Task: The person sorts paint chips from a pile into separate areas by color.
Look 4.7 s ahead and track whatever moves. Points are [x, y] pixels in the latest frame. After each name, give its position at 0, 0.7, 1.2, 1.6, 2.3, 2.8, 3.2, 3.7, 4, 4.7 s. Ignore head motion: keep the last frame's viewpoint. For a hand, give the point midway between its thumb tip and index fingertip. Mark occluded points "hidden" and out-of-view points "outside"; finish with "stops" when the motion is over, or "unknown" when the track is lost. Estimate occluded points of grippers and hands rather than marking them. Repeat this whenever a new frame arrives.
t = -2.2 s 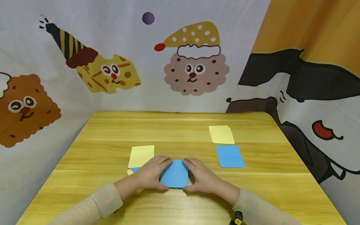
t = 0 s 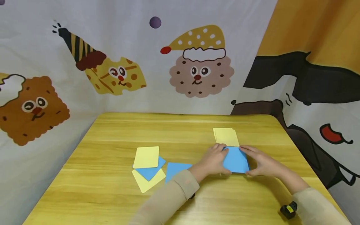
left hand: [231, 161] [234, 162] [234, 163] [235, 163] [232, 163] [216, 163] [202, 167] [182, 175] [177, 177] [175, 177]
right hand: [244, 161] [244, 161] [244, 161] [244, 162] [243, 159] [233, 162] [220, 167] [199, 176] [191, 179] unknown

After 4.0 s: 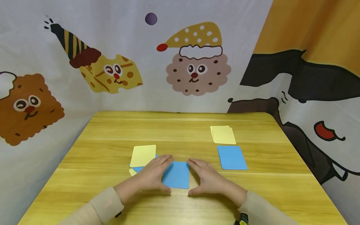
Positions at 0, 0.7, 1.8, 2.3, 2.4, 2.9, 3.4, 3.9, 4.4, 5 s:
blue paint chip: [176, 175] [176, 174] [177, 178] [179, 178] [179, 178] [180, 182] [180, 183] [180, 183] [184, 180] [205, 170]
left hand: [174, 175] [172, 175] [173, 177] [174, 178] [174, 178] [175, 181] [175, 182] [175, 182] [179, 178] [199, 169]

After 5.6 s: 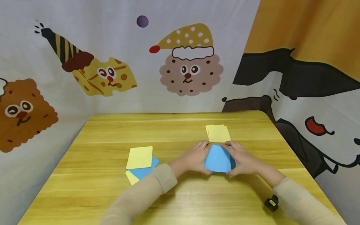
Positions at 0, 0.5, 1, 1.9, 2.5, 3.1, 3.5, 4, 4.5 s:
blue paint chip: [218, 159] [228, 154] [229, 154] [228, 156] stops
left hand: [213, 160] [223, 155] [226, 156] [225, 157] [212, 154] [182, 153] [157, 156] [138, 158] [132, 157]
right hand: [225, 160] [234, 155] [237, 155] [236, 155] [225, 154] [201, 156] [182, 158] [162, 159] [151, 158]

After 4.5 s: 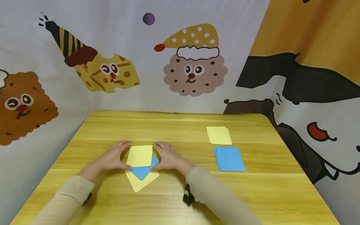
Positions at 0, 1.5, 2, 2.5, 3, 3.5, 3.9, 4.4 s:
yellow paint chip: [139, 156] [141, 155] [152, 154] [171, 152] [190, 152] [204, 146] [212, 142] [217, 136]
left hand: [132, 155] [137, 157] [146, 155] [166, 152] [184, 152] [198, 146] [206, 142] [211, 138]
right hand: [152, 157] [151, 155] [162, 155] [180, 153] [199, 152] [214, 146] [221, 142] [226, 137]

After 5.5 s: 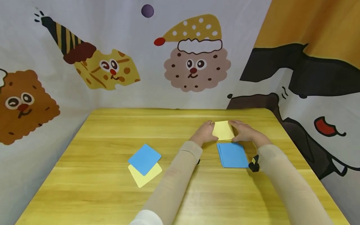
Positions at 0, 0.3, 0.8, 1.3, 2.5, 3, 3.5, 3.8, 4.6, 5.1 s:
blue paint chip: [145, 159] [145, 159] [145, 159] [145, 159] [145, 159] [145, 159] [145, 159] [138, 165] [136, 169] [140, 168]
left hand: [217, 131] [218, 131] [217, 130] [215, 135] [172, 147] [149, 156] [139, 161] [141, 163] stops
right hand: [232, 130] [232, 131] [231, 129] [229, 133] [185, 148] [167, 152] [156, 154] [153, 154] [151, 157] [151, 157]

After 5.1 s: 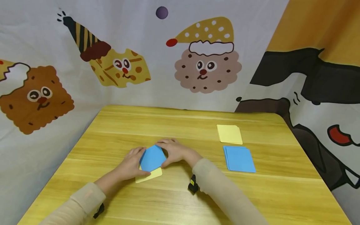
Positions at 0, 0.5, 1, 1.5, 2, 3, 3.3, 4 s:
blue paint chip: [152, 159] [155, 158] [160, 155] [173, 152] [187, 151] [221, 154] [230, 155] [242, 157]
left hand: [148, 161] [149, 160] [153, 156] [166, 153] [181, 151] [216, 153] [226, 154] [238, 157]
right hand: [158, 155] [159, 155] [165, 152] [178, 150] [193, 149] [229, 154] [237, 156] [249, 158]

